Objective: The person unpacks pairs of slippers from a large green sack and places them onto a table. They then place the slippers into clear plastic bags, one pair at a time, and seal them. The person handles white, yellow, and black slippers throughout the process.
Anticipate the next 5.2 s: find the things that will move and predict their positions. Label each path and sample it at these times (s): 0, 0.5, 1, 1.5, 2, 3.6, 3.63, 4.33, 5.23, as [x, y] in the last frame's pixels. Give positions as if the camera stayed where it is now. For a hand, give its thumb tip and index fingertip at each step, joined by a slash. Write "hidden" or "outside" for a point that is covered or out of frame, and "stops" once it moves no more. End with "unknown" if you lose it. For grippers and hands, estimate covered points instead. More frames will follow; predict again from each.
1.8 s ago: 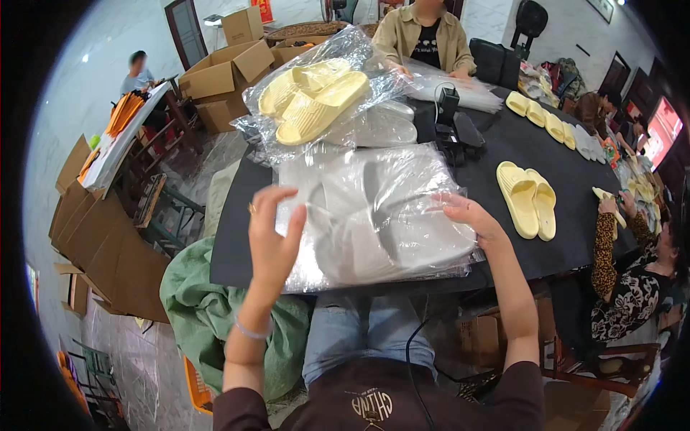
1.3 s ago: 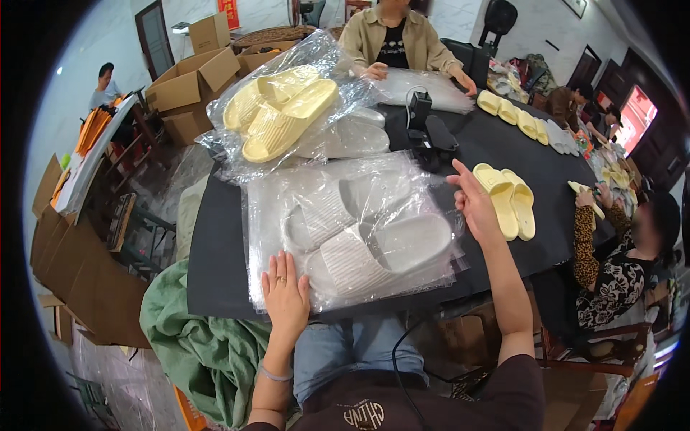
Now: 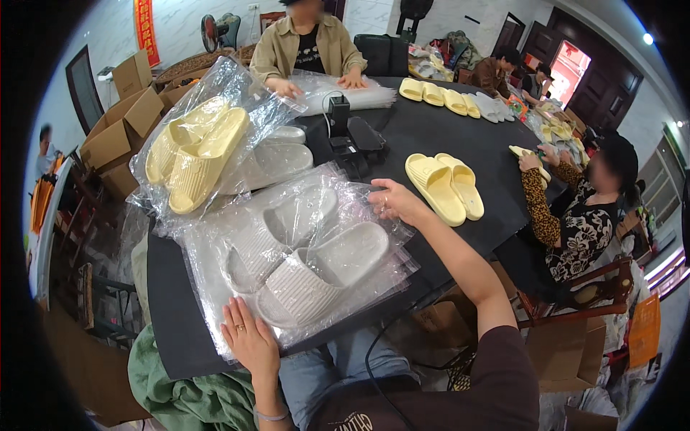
pair of white slippers: [302, 256] [302, 256] [302, 256] [304, 260] [300, 241] [285, 273] [294, 267] [329, 239] [326, 231]
clear plastic bag: [300, 256] [305, 249] [280, 266] [272, 271] [263, 269] [291, 259] stops
right hand: [371, 193]/[370, 189] [378, 186]/[375, 186] [356, 234]/[341, 228] [321, 257]/[288, 234] [312, 243]/[305, 236] [279, 269]/[279, 263] [288, 262]/[288, 256] [325, 225]/[330, 217] [321, 212]/[330, 207]

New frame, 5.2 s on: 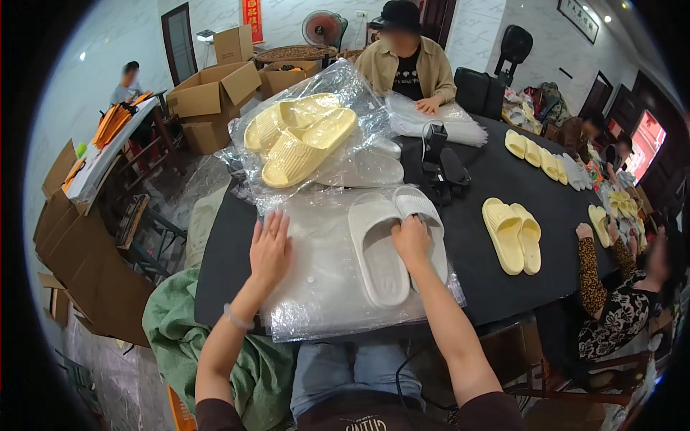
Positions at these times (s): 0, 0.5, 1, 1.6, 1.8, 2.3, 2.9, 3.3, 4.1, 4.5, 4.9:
pair of white slippers: [395, 244] [342, 271] [408, 257] [514, 233] stops
large green woven sack: [194, 345] [194, 345] [194, 345] [194, 345] [194, 345] [194, 345] [194, 345] [194, 345] [194, 345] [194, 345] [207, 353]
left hand: [289, 243]/[283, 218] [295, 297]/[286, 273] [291, 291]/[284, 267] [293, 291]/[286, 267] [292, 293]/[284, 270] [302, 292]/[299, 270] [444, 358]/[450, 344] [445, 359]/[455, 341] [425, 360]/[419, 340] [219, 362]/[229, 366] [205, 371]/[203, 375]
right hand: [396, 225]/[405, 223] [351, 257]/[360, 249] [416, 240]/[420, 240] [520, 220]/[533, 211] [461, 192]/[465, 175] [336, 214]/[339, 215] [344, 214]/[346, 211] [343, 213]/[345, 208] [343, 214]/[345, 211] [349, 213]/[353, 210] [355, 209]/[360, 206]

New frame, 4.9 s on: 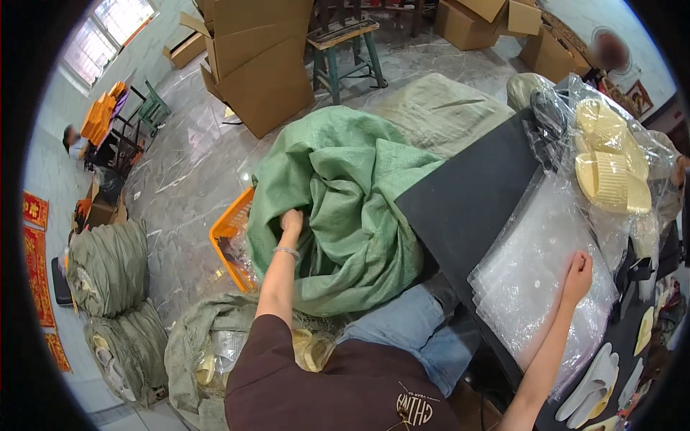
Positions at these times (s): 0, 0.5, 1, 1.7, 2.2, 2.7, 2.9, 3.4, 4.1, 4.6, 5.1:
pair of white slippers: hidden hidden hidden hidden [263, 209] [609, 306] [626, 327] [573, 355] [545, 322] [552, 309] [542, 295]
clear plastic bag with white label: hidden hidden hidden hidden [240, 190] [614, 296] [622, 328] [576, 354] [551, 327] [556, 316] [552, 299]
left hand: [302, 209]/[295, 209] [305, 190]/[297, 189] [334, 156]/[326, 148] [310, 140]/[302, 130] [179, 141]/[181, 142] unknown
right hand: [579, 256]/[580, 256] [579, 260]/[580, 260] [574, 256]/[576, 254] [576, 253]/[574, 251] [574, 255]/[572, 253] [586, 258]/[581, 254] [606, 329]/[608, 303] [557, 375]/[554, 361] [575, 348]/[560, 342] [570, 352]/[571, 344] [540, 302]/[551, 282]

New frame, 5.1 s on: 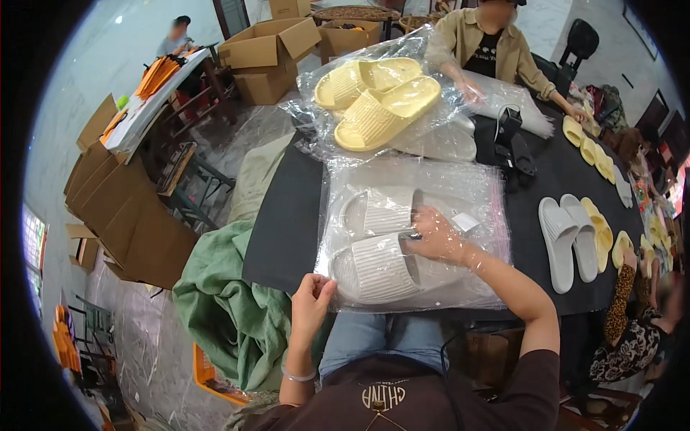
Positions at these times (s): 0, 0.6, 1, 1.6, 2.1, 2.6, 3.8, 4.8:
pair of white slippers: [390, 246] [416, 236] [484, 235] [428, 232] [395, 235] [465, 233] [487, 228] [564, 231]
clear plastic bag with white label: [408, 239] [412, 236] [413, 236] [357, 287] [393, 237] stops
left hand: [331, 283]/[326, 284] [353, 223]/[353, 195] [358, 228]/[353, 201] [351, 234]/[348, 208] [350, 237]/[349, 214] [353, 226]/[347, 202] stops
right hand: [409, 248]/[407, 225] [426, 236]/[425, 222] [494, 235]/[492, 222] [454, 229]/[459, 224] [389, 229]/[400, 223] [468, 218]/[477, 220] [496, 210]/[502, 216] [569, 229]/[577, 231]

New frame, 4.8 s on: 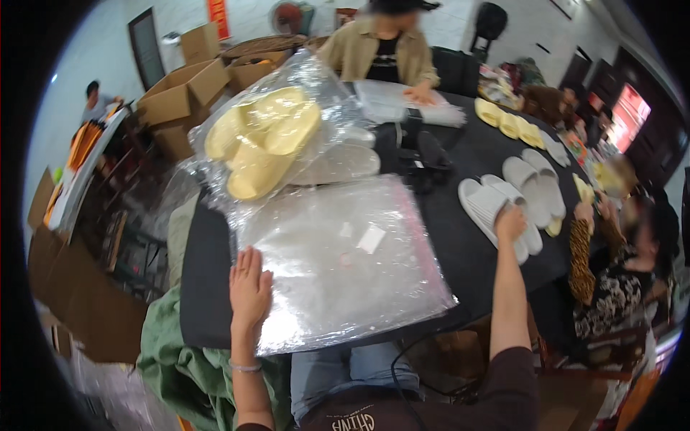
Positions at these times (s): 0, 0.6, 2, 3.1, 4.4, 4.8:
large green woven sack: [189, 366] [189, 366] [189, 366] [91, 198] [214, 227] [196, 231]
left hand: [266, 274]/[257, 252] [271, 272]/[260, 251] [205, 341]/[178, 343] unknown
right hand: [505, 209]/[514, 208] [484, 161]/[486, 153] [440, 285]/[425, 255] [446, 238]/[447, 210] [251, 313]/[250, 299] [173, 246]/[182, 223]

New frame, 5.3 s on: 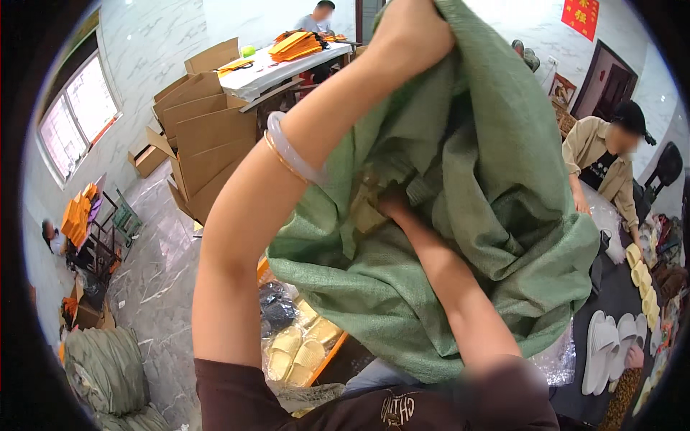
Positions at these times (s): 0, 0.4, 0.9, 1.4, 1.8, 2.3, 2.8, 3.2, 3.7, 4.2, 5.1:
large green woven sack: [447, 215] [411, 223] [328, 268] [380, 309] [335, 275] [473, 107] [561, 155] [578, 172] [578, 172] [578, 172] hidden
bagged pair of yellow slippers: [370, 205] [350, 221] [482, 198] [502, 273] [499, 275] [497, 282] [498, 286] [501, 279] [495, 285] [504, 278] [538, 274]
left hand: [439, 18]/[439, 24] [221, 102]/[218, 102] [115, 167]/[118, 173] [360, 336]/[355, 294] [280, 206]/[281, 197] [493, 49]/[499, 44] [545, 159]/[552, 157] [441, 226]/[433, 222] [440, 268]/[429, 268] [457, 258]/[459, 260] [457, 266]/[460, 272]
right hand: [371, 199]/[380, 181] [393, 190]/[394, 178] [584, 209]/[565, 197] [550, 293]/[545, 290] [549, 295]/[548, 288] [545, 302]/[545, 297] [544, 305]/[542, 300] [552, 301]/[551, 293] [531, 325]/[544, 315] [533, 317]/[525, 321] [572, 311]/[566, 301]

